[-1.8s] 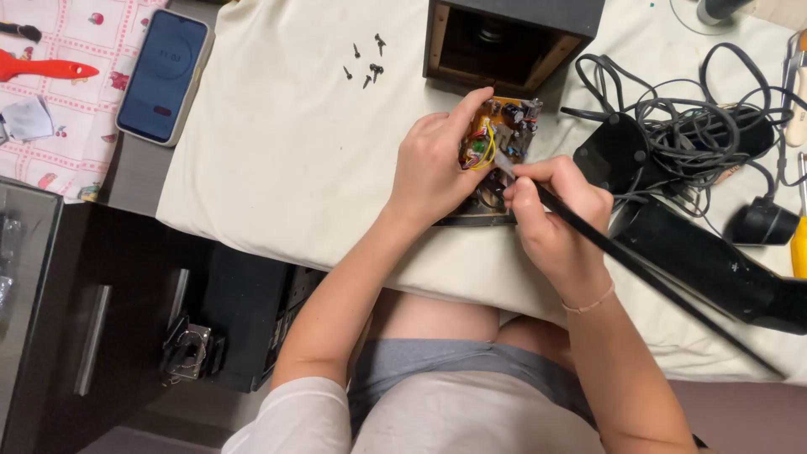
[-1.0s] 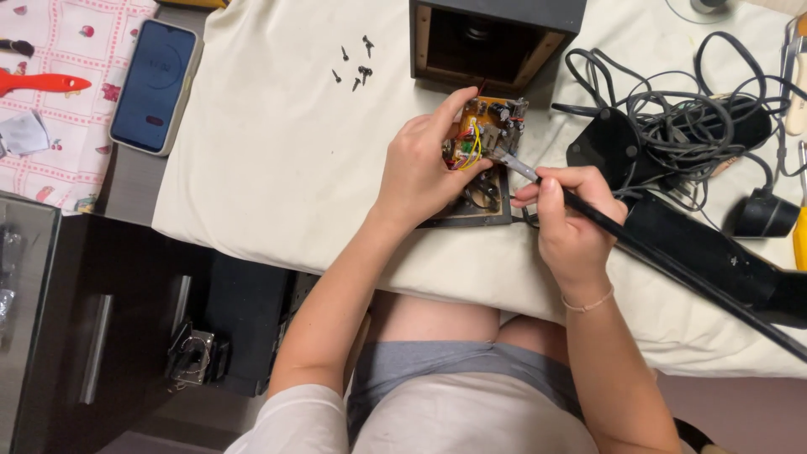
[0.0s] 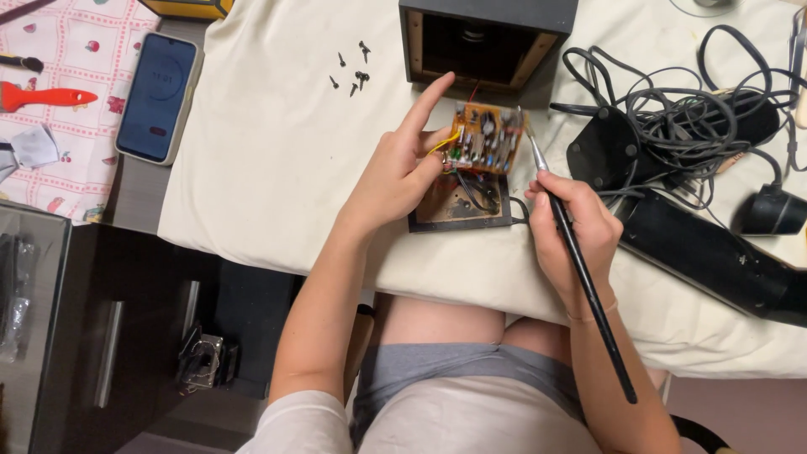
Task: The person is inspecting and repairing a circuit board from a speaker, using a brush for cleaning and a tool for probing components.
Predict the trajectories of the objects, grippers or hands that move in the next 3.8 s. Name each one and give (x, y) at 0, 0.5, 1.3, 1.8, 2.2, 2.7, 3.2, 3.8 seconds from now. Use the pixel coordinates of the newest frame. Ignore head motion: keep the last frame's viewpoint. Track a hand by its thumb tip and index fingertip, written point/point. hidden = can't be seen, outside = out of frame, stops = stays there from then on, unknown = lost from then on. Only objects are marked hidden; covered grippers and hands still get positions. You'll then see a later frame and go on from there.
long black-handled brush: (576, 259) (556, 303) (549, 286) (579, 294) (600, 302) (651, 192) (642, 151) (655, 143)
left hand: (428, 157)/(452, 77) (452, 145)/(455, 97) (456, 150)/(452, 99) (457, 150)/(465, 121) (454, 153)/(466, 133) (463, 159)/(471, 153) (461, 161)/(467, 159) (463, 154)/(466, 152)
right hand: (544, 192)/(542, 179) (503, 229)/(506, 223) (488, 217)/(483, 212) (517, 226)/(516, 223) (526, 223)/(527, 223) (559, 131)/(555, 145) (509, 122)/(513, 138) (584, 100)/(575, 123)

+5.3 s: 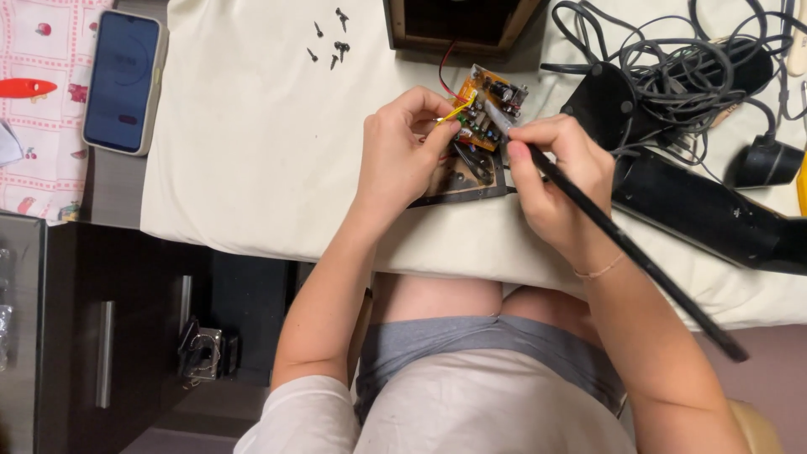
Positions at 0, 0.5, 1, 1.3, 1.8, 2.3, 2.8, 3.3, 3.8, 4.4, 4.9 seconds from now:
long black-handled brush: (603, 222) (630, 205) (648, 158) (634, 174) (626, 228) (618, 201) (633, 263) (644, 214) (634, 185) (635, 184) (659, 172)
left hand: (454, 125)/(452, 116) (456, 128)/(454, 119) (456, 123)/(453, 123) (455, 122)/(452, 124) (456, 124)/(451, 124) (455, 123)/(451, 125) (452, 121)/(446, 124) (453, 126)/(450, 126) (459, 125)/(457, 125) (464, 129)/(465, 128) (453, 119)/(450, 118)
right hand: (519, 136)/(517, 135) (541, 123)/(536, 140) (578, 116)/(568, 136) (558, 113)/(555, 134) (539, 147)/(539, 161) (547, 160)/(539, 176) (555, 179)/(546, 179) (551, 135)/(551, 150) (560, 136)/(555, 150) (532, 135)/(544, 150) (602, 118)/(581, 125)

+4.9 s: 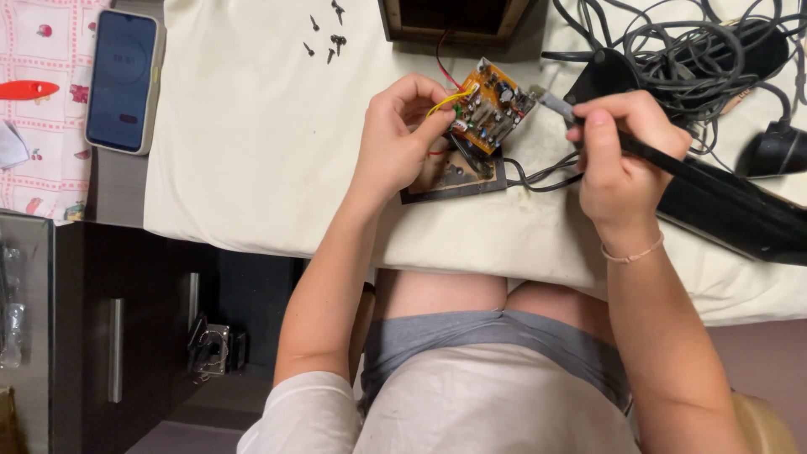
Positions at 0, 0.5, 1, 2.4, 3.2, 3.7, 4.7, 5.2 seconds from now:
orange and green circuit board: (488, 107) (489, 104) (489, 103) (488, 86) (487, 80) (491, 74) (500, 87) (488, 98)
long black-handled brush: (662, 161) (670, 184) (663, 189) (553, 240) (636, 229) (591, 224) (661, 95) (685, 217)
left hand: (449, 111)/(446, 110) (450, 111)/(441, 112) (450, 114)/(443, 114) (449, 103)/(441, 99) (450, 103)/(439, 102) (450, 103)/(441, 92) (447, 112)/(452, 119) (437, 106)/(425, 111)
right hand: (602, 106)/(581, 115) (610, 127)/(581, 124) (587, 127)/(561, 126) (511, 178)/(499, 166) (577, 150)/(560, 145) (526, 168)/(516, 154) (610, 59)/(582, 79) (647, 140)/(646, 125)

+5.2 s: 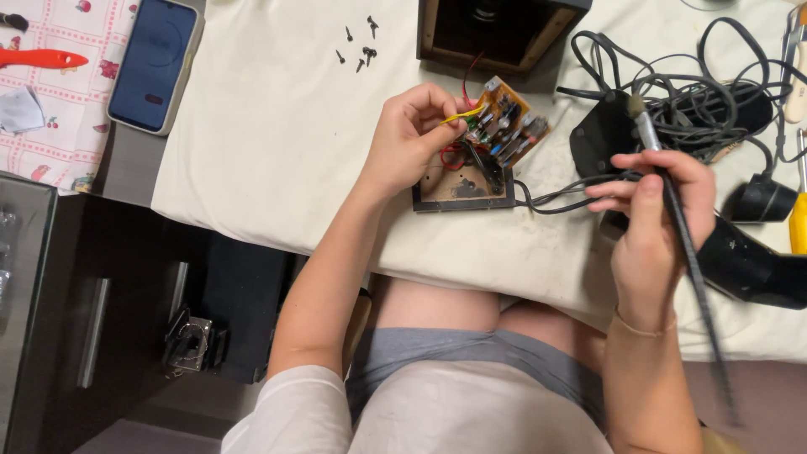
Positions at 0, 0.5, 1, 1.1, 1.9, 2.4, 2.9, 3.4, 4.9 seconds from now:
orange and green circuit board: (507, 122) (436, 144) (413, 140) (418, 135) (485, 96) (567, 108) (501, 129) (506, 151) (452, 117)
speaker back panel with transformer: (463, 174) (466, 173) (472, 166) (472, 166) (472, 166) (472, 166) (466, 174) (485, 223) (466, 202)
long black-handled brush: (683, 246) (515, 216) (515, 195) (513, 194) (545, 178) (594, 184) (531, 221) (499, 287) (565, 270)
left hand: (462, 123)/(451, 125) (460, 128)/(452, 99) (420, 99)/(450, 84) (433, 95)/(448, 76) (460, 94)/(437, 72) (444, 107)/(452, 75) (468, 149)/(455, 114) (492, 172)/(462, 171) (411, 153)/(433, 145)
right hand: (654, 173)/(653, 161) (481, 206)/(512, 186) (498, 165)/(516, 158) (498, 165)/(513, 161) (521, 140)/(548, 149) (585, 154)/(614, 151) (508, 189)/(533, 197) (455, 269)/(483, 284) (538, 254)/(562, 255)

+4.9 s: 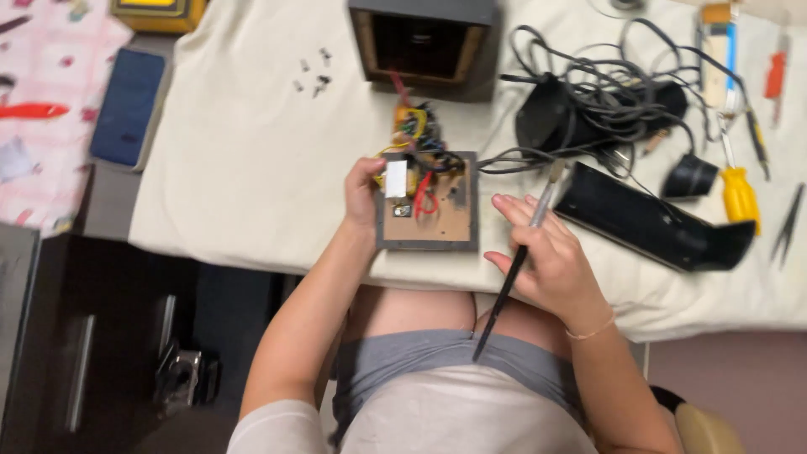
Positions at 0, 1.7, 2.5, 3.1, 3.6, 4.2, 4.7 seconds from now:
orange and green circuit board: (415, 127) (429, 124) (439, 129) (441, 137) (442, 143) (449, 141) (447, 137)
speaker back panel with transformer: (427, 201) (432, 188) (447, 197) (440, 201) (415, 197) stops
small clear-handled brush: hidden hidden hidden hidden hidden (466, 245) (463, 225)
left hand: (380, 161)/(401, 153) (397, 167)/(421, 141) (409, 173)/(428, 153) (410, 175)/(432, 152) (406, 189)/(428, 164) (417, 186)/(433, 160) (416, 180)/(432, 158)
right hand: (494, 245)/(514, 245) (803, 237)/outside (806, 164)/outside (751, 134)/(750, 137) unknown

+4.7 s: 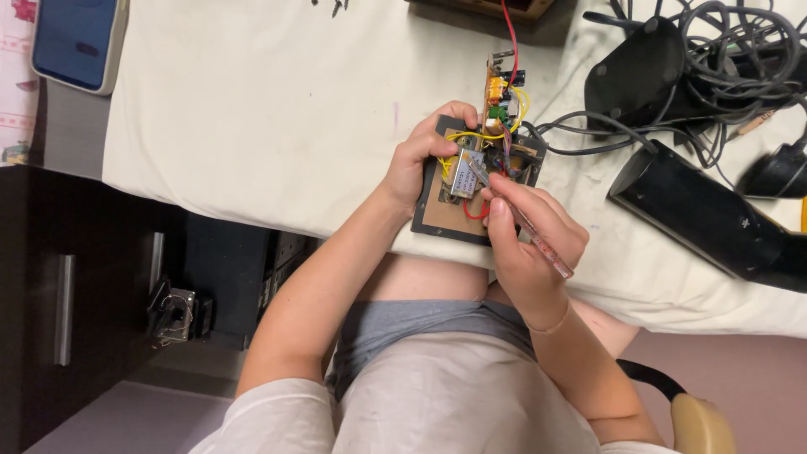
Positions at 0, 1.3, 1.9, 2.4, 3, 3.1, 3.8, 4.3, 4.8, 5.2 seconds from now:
right hand: (500, 194)/(496, 178) (515, 186)/(503, 175) (516, 191)/(505, 186) (515, 186)/(502, 179) (506, 190)/(492, 186) (509, 190)/(494, 185) (508, 194)/(493, 187) (511, 195)/(498, 191) (511, 199)/(498, 197) (501, 199)/(487, 197)

